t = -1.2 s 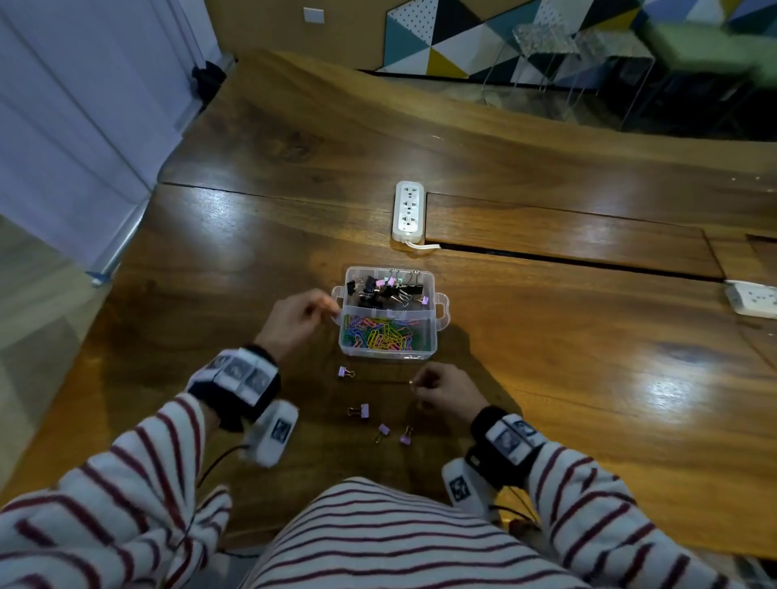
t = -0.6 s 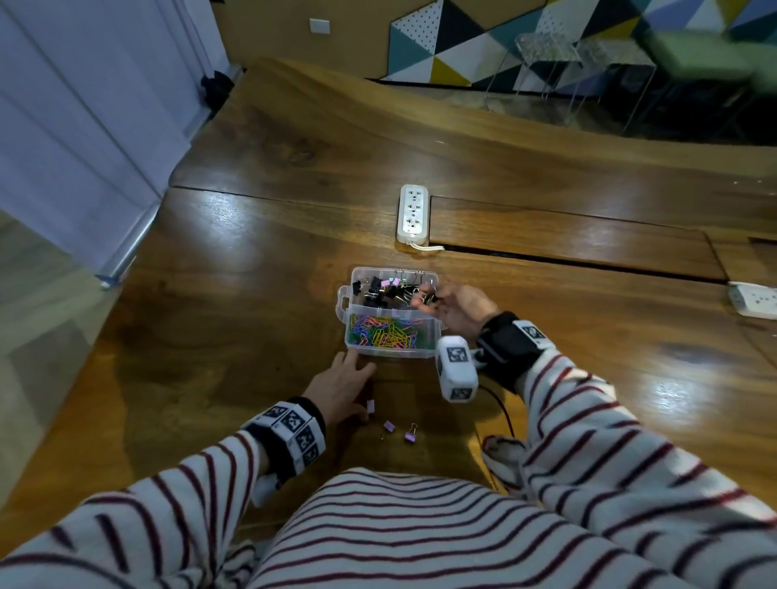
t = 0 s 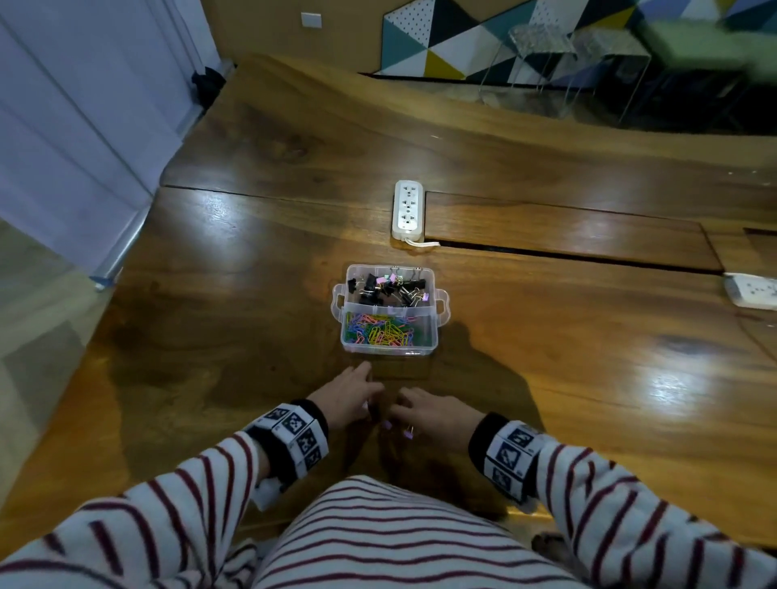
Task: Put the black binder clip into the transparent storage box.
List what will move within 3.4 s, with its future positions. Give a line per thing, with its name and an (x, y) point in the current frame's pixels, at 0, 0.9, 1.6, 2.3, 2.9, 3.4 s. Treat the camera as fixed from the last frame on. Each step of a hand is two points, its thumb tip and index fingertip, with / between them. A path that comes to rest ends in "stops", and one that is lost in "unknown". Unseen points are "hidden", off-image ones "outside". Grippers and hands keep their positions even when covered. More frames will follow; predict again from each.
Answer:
transparent storage box: (390, 311) (390, 311) (390, 311) (390, 311) (387, 324) (391, 370)
purple binder clip: (367, 408) hidden hidden hidden (355, 292) hidden
purple binder clip: (408, 434) (415, 436) (451, 362) hidden hidden hidden
left hand: (369, 409)/(382, 390) (362, 387)/(366, 383) (381, 397)/(401, 379) (347, 398)/(359, 375) (363, 296)/(364, 287) (335, 341)/(333, 321)
right hand: (416, 430)/(389, 410) (420, 436)/(401, 419) (448, 367)/(456, 355) (429, 287)/(418, 271) (427, 349)/(437, 336) (433, 402)/(440, 385)

